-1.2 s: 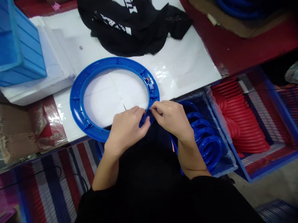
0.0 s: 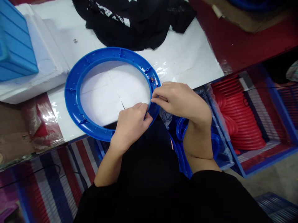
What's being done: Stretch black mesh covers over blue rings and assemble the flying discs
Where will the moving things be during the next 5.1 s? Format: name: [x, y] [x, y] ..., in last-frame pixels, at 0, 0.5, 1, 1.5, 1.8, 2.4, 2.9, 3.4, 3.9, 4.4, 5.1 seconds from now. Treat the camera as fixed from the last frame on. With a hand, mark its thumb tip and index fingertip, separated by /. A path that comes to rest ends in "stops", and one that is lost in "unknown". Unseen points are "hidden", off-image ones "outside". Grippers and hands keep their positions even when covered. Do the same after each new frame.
blue plastic ring: [113, 95] [115, 93] [117, 90] [116, 92] [116, 92] [116, 92] [116, 92] [116, 92] [116, 94] [119, 94] [130, 100]
left hand: [144, 113]/[145, 115] [141, 113]/[143, 117] [145, 107]/[144, 109] [145, 108]/[144, 109] [145, 108]/[144, 110] [145, 107]/[144, 111] [145, 107]/[144, 110] [146, 107]/[144, 111] [146, 106]/[146, 108] [122, 103]/[118, 96] [105, 103]/[105, 94]
right hand: [154, 98]/[155, 103] [153, 101]/[152, 106] [157, 102]/[154, 110] [155, 92]/[153, 96] [156, 93]/[155, 97] [165, 103]/[158, 91] [160, 103]/[149, 92] [159, 102]/[148, 93] [159, 104]/[153, 91] [154, 117]/[161, 101] [162, 65]/[155, 67]

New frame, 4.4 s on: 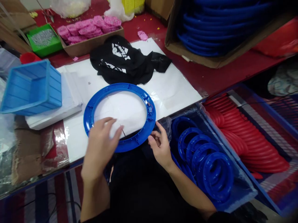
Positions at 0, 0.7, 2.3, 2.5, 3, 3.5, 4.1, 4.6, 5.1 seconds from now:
blue plastic ring: [120, 118] [128, 122] [118, 117] [118, 117] [123, 122] [122, 120] [120, 120] [120, 118] [118, 120]
black mesh cover with Throw Ball logo: [120, 53] [120, 53] [117, 124] [122, 130] [127, 131] [125, 124] stops
left hand: [121, 125]/[118, 119] [108, 125]/[109, 119] unknown
right hand: [148, 136]/[154, 122] [151, 95]/[147, 97] [101, 67]/[101, 99] [116, 109]/[125, 115] [132, 109]/[132, 112] [123, 100]/[127, 105] [127, 95]/[129, 99] [125, 92]/[128, 96] [123, 92]/[129, 97]

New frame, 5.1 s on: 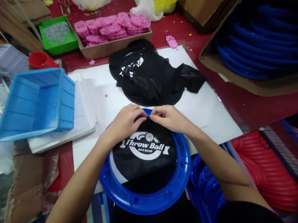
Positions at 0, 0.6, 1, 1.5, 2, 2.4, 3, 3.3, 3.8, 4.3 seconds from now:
blue plastic ring: [144, 161] [145, 159] [145, 159] [145, 159] [146, 159] [146, 158] [145, 159] [146, 159] [144, 159] [142, 150]
black mesh cover with Throw Ball logo: [145, 152] [145, 152] [145, 152] [145, 151] [145, 151] [145, 150] [145, 151] [145, 151] [144, 148] [141, 140]
left hand: [145, 118]/[146, 120] [146, 119]/[145, 119] [146, 116]/[147, 118] [145, 117]/[145, 118] [146, 117]/[147, 117] [146, 114]/[146, 118] [144, 115]/[144, 118] [144, 115]/[143, 117] [141, 112]/[142, 113] [140, 168]/[142, 160]
right hand: [150, 117]/[155, 122] [151, 117]/[154, 121] [151, 117]/[153, 121] [151, 117]/[153, 121] [151, 117]/[152, 121] [151, 117]/[153, 120] [152, 117]/[153, 120] [151, 116]/[153, 118] [160, 189]/[158, 180] [169, 184]/[155, 182]

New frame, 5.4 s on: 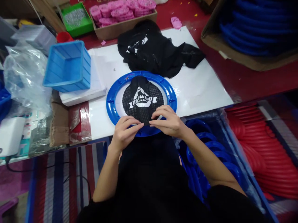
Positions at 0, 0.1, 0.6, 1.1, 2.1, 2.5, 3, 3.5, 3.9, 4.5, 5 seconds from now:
blue plastic ring: [142, 103] [142, 103] [143, 102] [143, 101] [143, 101] [143, 101] [143, 101] [144, 116] [148, 127] [146, 121] [146, 121]
black mesh cover with Throw Ball logo: [142, 100] [143, 100] [143, 101] [144, 101] [143, 101] [143, 101] [144, 101] [147, 111] [148, 116] [147, 110] [147, 110]
left hand: [139, 125]/[145, 125] [139, 126]/[146, 125] [141, 128]/[145, 129] [139, 128]/[145, 130] [140, 129]/[144, 130] [140, 129]/[144, 130] [141, 129]/[144, 129] [152, 129]/[152, 125] [146, 105]/[148, 100] [142, 96]/[141, 97] [146, 92]/[148, 93]
right hand: [151, 122]/[150, 124] [152, 124]/[150, 126] [153, 126]/[150, 129] [152, 129]/[149, 131] [152, 129]/[149, 131] [153, 129]/[149, 131] [152, 130]/[149, 132] [165, 106]/[161, 101] [156, 100]/[151, 102] [150, 99]/[150, 99] [151, 91]/[152, 95]

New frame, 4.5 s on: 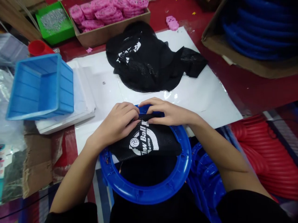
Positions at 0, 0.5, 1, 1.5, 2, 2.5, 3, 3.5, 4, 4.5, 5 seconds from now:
blue plastic ring: [145, 154] [145, 154] [146, 153] [146, 153] [145, 141] [142, 130] [140, 133] [139, 132] [139, 131] [144, 148] [146, 146]
black mesh cover with Throw Ball logo: [145, 138] [145, 138] [145, 138] [146, 138] [144, 131] [141, 126] [138, 129] [138, 131] [138, 130] [143, 145] [146, 144]
left hand: [138, 120]/[137, 121] [142, 115]/[145, 115] [141, 116]/[146, 116] [141, 116]/[146, 114] [133, 106]/[138, 104] [143, 153]/[145, 149] [145, 166]/[149, 167] [144, 167]/[150, 169] [145, 167]/[149, 168] [124, 137]/[122, 132] [117, 130]/[115, 131]
right hand: [147, 123]/[148, 121] [149, 113]/[150, 117] [151, 114]/[154, 117] [151, 113]/[154, 116] [146, 103]/[147, 106] [156, 163]/[154, 164] [152, 157]/[146, 157] [154, 160]/[150, 166] [156, 163]/[150, 165] [155, 151]/[149, 149] [141, 123]/[137, 115]

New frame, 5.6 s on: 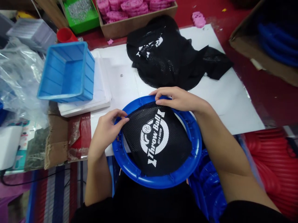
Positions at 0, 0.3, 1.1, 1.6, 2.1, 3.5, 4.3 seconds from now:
blue plastic ring: [156, 141] [156, 143] [155, 142] [156, 142] [156, 143] [155, 146] [155, 149]
black mesh cover with Throw Ball logo: [156, 139] [154, 138] [154, 139] [154, 139] [155, 140] [153, 143] [153, 144]
left hand: [127, 119]/[127, 118] [126, 116]/[127, 117] [125, 115]/[126, 117] [125, 116]/[127, 117] [127, 116]/[131, 116] [136, 117]/[137, 113] [131, 113]/[133, 112]
right hand: [156, 103]/[156, 104] [155, 101]/[156, 103] [155, 102]/[157, 105] [155, 102]/[158, 106] [155, 103]/[153, 105] [146, 109]/[146, 108] [145, 107]/[147, 110]

